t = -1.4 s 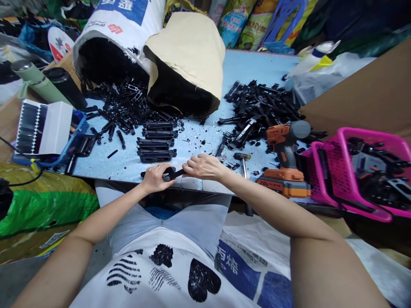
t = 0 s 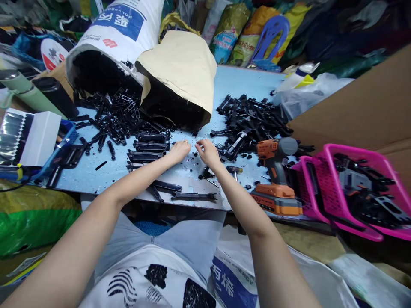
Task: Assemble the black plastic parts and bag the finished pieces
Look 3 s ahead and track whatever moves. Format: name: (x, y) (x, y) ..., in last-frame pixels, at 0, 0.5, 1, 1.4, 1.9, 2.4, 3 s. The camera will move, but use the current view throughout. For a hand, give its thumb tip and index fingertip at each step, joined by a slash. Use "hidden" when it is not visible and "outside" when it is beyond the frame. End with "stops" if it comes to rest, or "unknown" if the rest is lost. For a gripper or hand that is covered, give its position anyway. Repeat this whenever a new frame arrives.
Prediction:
hinged black plastic assembly: (162, 188) (162, 188) (162, 188) (163, 187) (163, 187) (166, 196) (156, 192)
flat black forked bar: (194, 197) (194, 197) (194, 197) (194, 197) (194, 197) (186, 200) (176, 196)
left hand: (186, 148)/(188, 149) (142, 169)/(142, 171) (147, 174)/(147, 176) (149, 181)/(153, 177) (152, 189)/(156, 178) (168, 192)/(160, 191) (156, 184)/(146, 188)
right hand: (196, 145)/(196, 144) (177, 134)/(173, 133) (181, 179)/(181, 179) (181, 190)/(178, 189) (181, 198)/(177, 188) (183, 205)/(196, 200) (169, 200)/(184, 197)

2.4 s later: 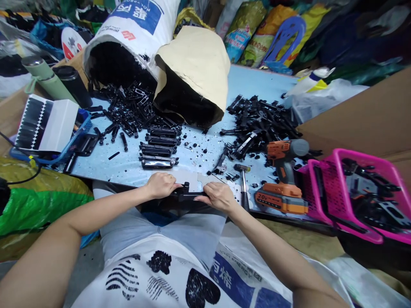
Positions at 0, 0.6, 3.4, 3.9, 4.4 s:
orange cordless drill: (284, 173) (284, 173) hidden (168, 105) (166, 112)
hinged black plastic assembly: (176, 188) (167, 184) hidden hidden hidden
flat black forked bar: (195, 194) (185, 190) (214, 158) stops
left hand: (181, 184)/(171, 183) (170, 175)/(158, 179) (180, 148)/(173, 138) stops
right hand: (195, 197)/(206, 193) (182, 191)/(195, 190) unknown

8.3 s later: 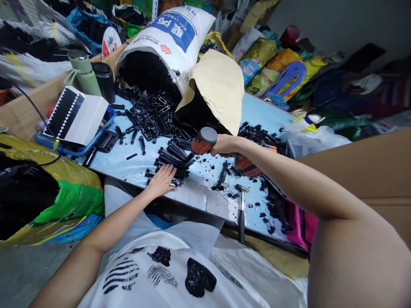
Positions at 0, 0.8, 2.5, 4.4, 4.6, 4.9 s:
orange cordless drill: hidden (223, 166) (284, 201) (289, 204) stops
bunch of assembled black plastic pieces: (172, 161) (172, 161) (172, 161) (167, 181) (102, 148) outside
left hand: (176, 188)/(176, 169) (176, 187)/(177, 169) (182, 186)/(179, 182) (160, 164)/(158, 159) (61, 111)/(87, 123) unknown

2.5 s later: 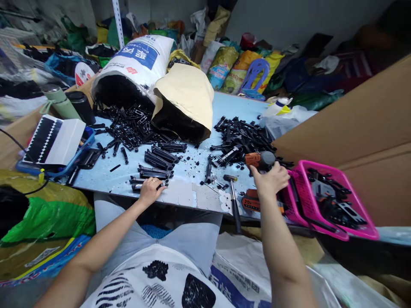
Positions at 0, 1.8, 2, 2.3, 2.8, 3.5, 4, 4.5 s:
bunch of assembled black plastic pieces: (156, 167) (145, 181) (67, 157) outside outside outside hidden hidden
left hand: (165, 185)/(163, 183) (128, 164)/(131, 162) (19, 129)/(50, 138) unknown
right hand: (254, 164)/(267, 159) (143, 168)/(143, 159) (67, 146)/(74, 136) outside (16, 204)/(17, 188) (171, 193)/(169, 193) (188, 193)/(188, 191) unknown

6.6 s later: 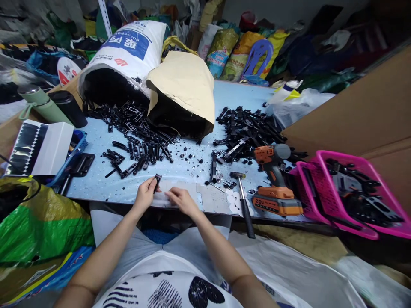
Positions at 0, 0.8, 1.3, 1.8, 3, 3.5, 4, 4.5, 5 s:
short black plastic part: (156, 181) (155, 188) (156, 190) (156, 191) (155, 189) (158, 186) stops
long black plastic channel part: hidden hidden hidden hidden hidden hidden (198, 136) (178, 187) (174, 188)
left hand: (158, 181)/(161, 183) (154, 193)/(155, 184) (153, 193)/(156, 186) (153, 193)/(156, 186) (152, 191)/(155, 185) (158, 189)/(161, 182) (159, 190)/(159, 182) (157, 188)/(159, 180) (156, 187)/(158, 177)
right hand: (167, 190)/(170, 197) (199, 165)/(201, 164) (191, 163)/(190, 161) (214, 183)/(213, 182) (187, 160)/(186, 157) (179, 141)/(180, 137) (195, 135)/(198, 134) (181, 191)/(180, 181) (173, 196)/(168, 180)

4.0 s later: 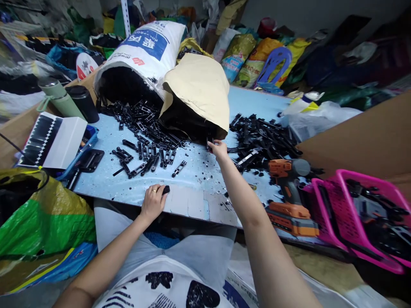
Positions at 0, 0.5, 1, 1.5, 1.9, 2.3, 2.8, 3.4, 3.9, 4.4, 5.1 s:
flat black forked bar: (233, 190) (233, 190) (233, 190) (233, 190) (233, 190) (233, 190) (234, 188) (195, 211) (194, 209) (193, 206) (192, 200)
short black plastic part: (164, 191) (165, 190) (165, 189) (166, 193) (171, 196) (173, 193) (172, 195) (171, 196) (171, 195) hidden hidden
long black plastic channel part: (210, 142) (186, 193) (183, 195) (186, 195) (183, 197) (182, 197) (185, 206) (181, 200) (182, 197) (179, 197) (177, 196)
left hand: (166, 194)/(166, 186) (165, 192)/(167, 184) (165, 192)/(168, 181) (168, 195)/(170, 185) (172, 200)/(175, 188) (171, 194)/(176, 183) (171, 198)/(184, 196) (183, 201)/(186, 194) (187, 202)/(186, 194) (186, 210)/(183, 190) (184, 204)/(182, 190)
right hand: (207, 141)/(210, 140) (189, 198)/(188, 187) (182, 203)/(177, 186) (179, 188)/(178, 179) (181, 199)/(176, 183) (177, 199)/(175, 181) (239, 189)/(228, 187) (193, 214)/(195, 209) (193, 212)/(197, 208) (191, 207)/(194, 204) (191, 202)/(193, 199)

